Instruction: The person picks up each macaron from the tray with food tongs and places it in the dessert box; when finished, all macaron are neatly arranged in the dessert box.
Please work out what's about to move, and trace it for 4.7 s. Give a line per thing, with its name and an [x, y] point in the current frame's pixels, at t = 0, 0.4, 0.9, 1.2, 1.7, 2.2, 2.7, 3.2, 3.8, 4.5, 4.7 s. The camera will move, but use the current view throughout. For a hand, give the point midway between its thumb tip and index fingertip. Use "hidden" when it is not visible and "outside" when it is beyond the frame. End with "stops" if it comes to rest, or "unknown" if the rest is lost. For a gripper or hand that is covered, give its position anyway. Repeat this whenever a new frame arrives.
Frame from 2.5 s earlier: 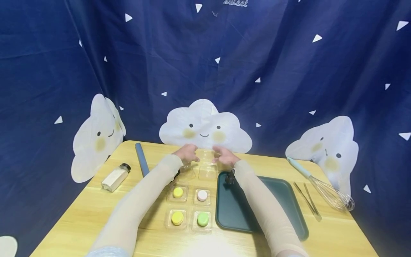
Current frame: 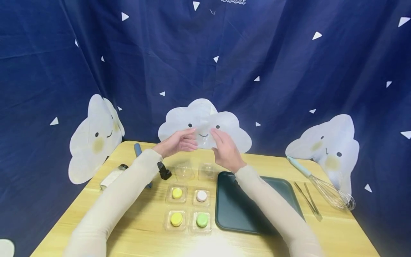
clear plastic dessert box lid: [204, 141] [199, 151] [199, 154] [202, 154] [202, 164] [204, 176] [202, 189] [202, 192] stops
left hand: [194, 133] [196, 146] [194, 152] [194, 151] [199, 164] [200, 176] [199, 190] [200, 195] [200, 193] [200, 196] [200, 197]
right hand: [211, 139] [203, 151] [203, 151] [202, 152] [205, 163] [206, 177] [205, 191] stops

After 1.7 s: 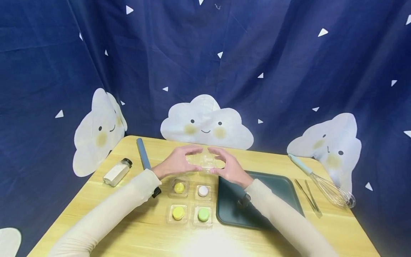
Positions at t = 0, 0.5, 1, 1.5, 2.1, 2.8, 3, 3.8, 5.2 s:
clear plastic dessert box lid: [205, 160] [206, 172] [204, 185] [204, 188] stops
left hand: [201, 160] [203, 172] [201, 186] [201, 190] [202, 188] [202, 192] [202, 192] [202, 190] [189, 153]
right hand: [207, 159] [209, 173] [207, 187] [207, 190] [207, 189] [208, 189] [208, 189] [208, 189] [217, 157]

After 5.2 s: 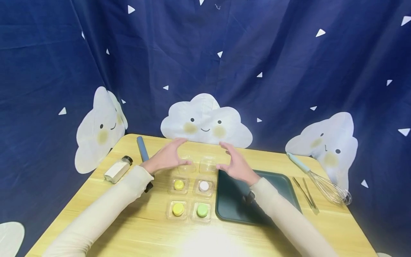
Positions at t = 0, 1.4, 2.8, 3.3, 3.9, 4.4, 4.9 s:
clear plastic dessert box lid: [186, 165] [186, 163] [186, 157] [187, 152] [189, 149] [189, 151] [190, 152]
left hand: [189, 151] [182, 159] [182, 155] [183, 149] [182, 141] [183, 146] [184, 148]
right hand: [216, 155] [190, 161] [188, 156] [189, 152] [195, 142] [194, 148] [193, 149]

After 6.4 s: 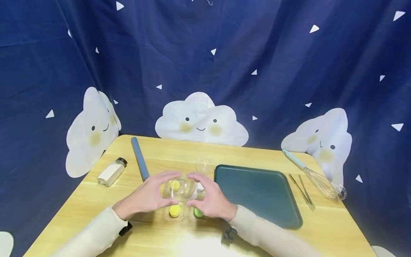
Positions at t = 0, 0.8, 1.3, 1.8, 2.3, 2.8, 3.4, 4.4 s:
clear plastic dessert box lid: [180, 190] [175, 207] [174, 208] stops
left hand: [178, 189] [170, 206] [170, 208] [170, 210] [171, 209] [170, 209] [164, 195] [184, 129]
right hand: [185, 190] [175, 208] [175, 210] [175, 211] [175, 212] [174, 210] [179, 191] [213, 136]

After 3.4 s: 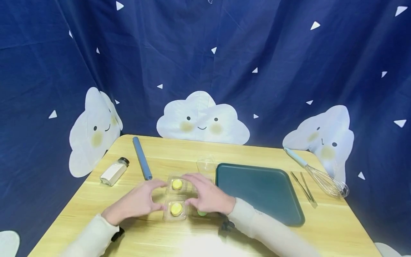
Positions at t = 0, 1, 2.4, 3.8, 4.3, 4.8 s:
clear plastic dessert box lid: [206, 165] [206, 165] [207, 157] [211, 143] [210, 147] [210, 149]
left hand: [166, 194] [186, 128] [203, 156] [201, 138] [204, 142] [205, 144]
right hand: [181, 189] [215, 135] [209, 157] [218, 138] [214, 147] [210, 150]

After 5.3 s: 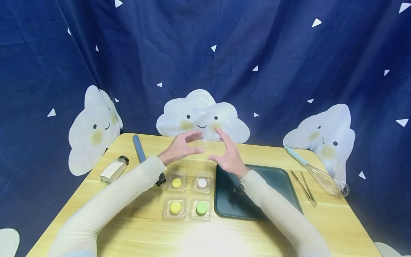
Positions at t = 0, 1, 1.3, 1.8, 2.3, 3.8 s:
clear plastic dessert box lid: [209, 146] [204, 185] [202, 195] [201, 205] stops
left hand: [202, 141] [201, 184] [199, 195] [200, 204] [201, 208] [198, 209]
right hand: [210, 143] [207, 185] [204, 198] [204, 206] stops

